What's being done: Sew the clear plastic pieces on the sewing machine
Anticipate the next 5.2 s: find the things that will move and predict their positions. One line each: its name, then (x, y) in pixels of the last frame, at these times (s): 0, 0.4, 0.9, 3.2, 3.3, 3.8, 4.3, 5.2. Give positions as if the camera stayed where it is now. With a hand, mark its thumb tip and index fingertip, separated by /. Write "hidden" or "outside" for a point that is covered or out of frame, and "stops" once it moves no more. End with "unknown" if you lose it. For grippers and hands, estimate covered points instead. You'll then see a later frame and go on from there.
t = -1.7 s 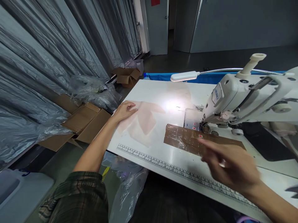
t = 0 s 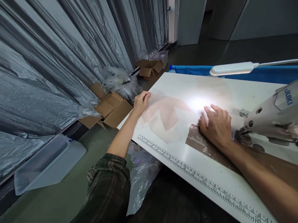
translucent pinkish plastic piece: (161, 115) (159, 115) (164, 121) (227, 154) (227, 154) (220, 158) (262, 189) (237, 154)
left hand: (149, 96)/(151, 96) (154, 98)/(152, 91) (159, 102)/(157, 97) (217, 124)/(209, 124) (214, 122)/(208, 123) (235, 138)/(216, 132) (239, 168)/(232, 156) (231, 119)/(233, 120)
right hand: (201, 118)/(202, 109) (201, 118)/(196, 112) (165, 102)/(163, 103) (261, 148)/(255, 153) (258, 147)/(258, 155) (246, 174)/(237, 161) outside/(291, 171) (270, 173)/(270, 165)

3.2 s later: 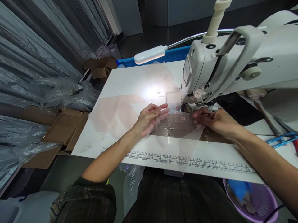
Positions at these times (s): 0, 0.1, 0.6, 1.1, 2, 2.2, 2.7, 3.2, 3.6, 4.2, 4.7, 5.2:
translucent pinkish plastic piece: (176, 131) (176, 131) (171, 138) (201, 146) (187, 125) (190, 130) (175, 141) (171, 128) (169, 128) (171, 127) (168, 127) (168, 128)
left hand: (162, 109)/(158, 112) (161, 108)/(157, 111) (171, 118)/(162, 117) (182, 140)/(178, 132) (175, 99)/(177, 99) (177, 133)/(181, 130) (164, 122)/(172, 123) (163, 119)/(160, 108) (162, 127)/(161, 112) (164, 119)/(156, 100) (159, 121)/(155, 104) (159, 123)/(155, 102)
right hand: (190, 117)/(193, 120) (189, 117)/(195, 121) (189, 141)/(185, 132) (219, 129)/(213, 123) (205, 130)/(206, 123) (206, 127)/(205, 122) (169, 124)/(168, 119) (186, 127)/(177, 121) (188, 127)/(178, 120) (190, 120)/(181, 113) (186, 123)/(176, 116) (189, 121)/(180, 114)

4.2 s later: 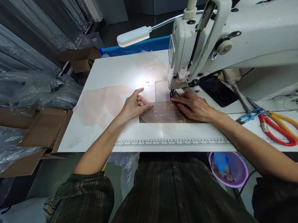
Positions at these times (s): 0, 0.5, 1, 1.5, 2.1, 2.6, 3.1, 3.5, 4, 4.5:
left hand: (154, 107)/(145, 90) (149, 109)/(144, 93) (149, 112)/(145, 92) (149, 111)/(145, 92) (151, 113)/(148, 94) (150, 113)/(148, 94) (166, 105)/(166, 104) (169, 105)/(169, 99) (169, 108)/(171, 97) (169, 107)/(171, 98)
right hand: (178, 106)/(170, 100) (174, 109)/(165, 104) (176, 107)/(169, 101) (174, 108)/(167, 104) (180, 107)/(171, 103) (176, 116)/(167, 112) (176, 116)/(167, 113) (176, 115)/(169, 112) stops

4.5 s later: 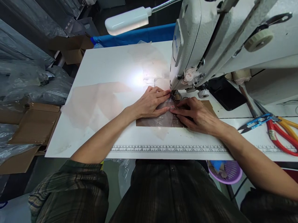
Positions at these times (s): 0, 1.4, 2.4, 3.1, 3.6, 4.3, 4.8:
translucent pinkish plastic piece: (164, 114) (166, 112) (164, 109) (167, 110) (167, 100) (158, 97) (156, 94)
left hand: (169, 109)/(172, 98) (168, 113)/(170, 106) (163, 102)/(165, 93) (166, 124)/(169, 122) (167, 126)/(167, 124) (167, 122)/(169, 116) (167, 118)/(171, 107)
right hand: (178, 117)/(169, 113) (179, 114)/(170, 109) (188, 102)/(180, 99) (181, 112)/(170, 107) stops

